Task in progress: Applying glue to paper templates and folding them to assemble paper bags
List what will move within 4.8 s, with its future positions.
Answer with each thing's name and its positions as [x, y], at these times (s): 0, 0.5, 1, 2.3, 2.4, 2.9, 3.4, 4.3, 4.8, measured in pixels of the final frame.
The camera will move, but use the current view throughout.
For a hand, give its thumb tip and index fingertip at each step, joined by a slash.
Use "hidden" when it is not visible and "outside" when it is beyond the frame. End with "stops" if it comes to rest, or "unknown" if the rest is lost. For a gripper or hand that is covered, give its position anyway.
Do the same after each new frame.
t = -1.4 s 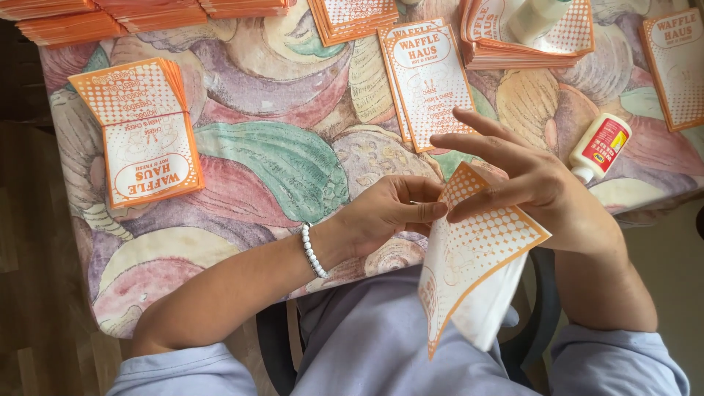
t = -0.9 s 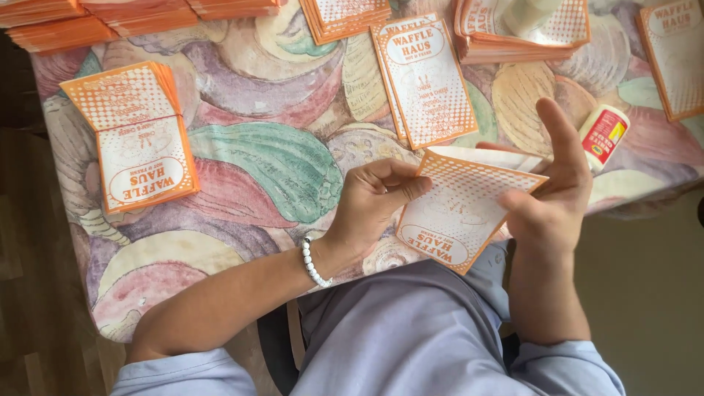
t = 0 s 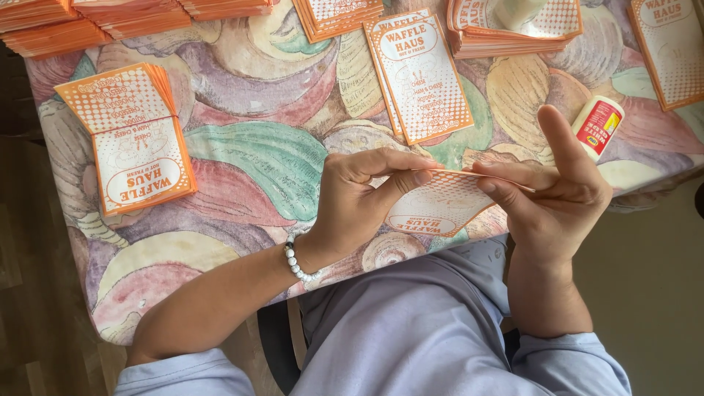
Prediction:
orange and white Waffle Haus paper bag: [449, 200] [451, 193] [447, 201] [436, 177] [439, 189] [446, 180] [450, 182] [442, 178] [433, 189]
left hand: [430, 174]/[432, 167] [424, 168]/[425, 162] [419, 168]/[424, 163] [386, 141]/[391, 103] [408, 151]/[411, 127] [404, 146]/[404, 141] [405, 148]/[404, 146] [399, 152]/[398, 150] [403, 156]/[400, 155]
right hand: [483, 181]/[554, 113] [492, 187]/[555, 114] [509, 181]/[531, 157] [479, 199]/[509, 128] [485, 203]/[508, 133] [508, 169]/[556, 121] [514, 165]/[553, 123] [485, 150]/[492, 152] [406, 163]/[432, 167]

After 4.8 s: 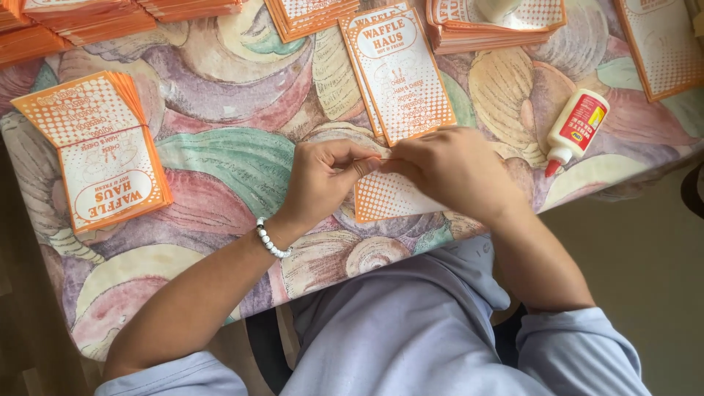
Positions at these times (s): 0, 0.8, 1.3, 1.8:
orange and white Waffle Haus paper bag: [416, 194] [605, 52] [644, 35] [655, 35]
left hand: [383, 160]/[380, 159] [431, 164]/[435, 141] [408, 166]/[419, 125] [408, 168]/[418, 128]
right hand: [387, 166]/[414, 169] [611, 76]/[672, 3] [606, 55]/[614, 31] [632, 40]/[647, 20]

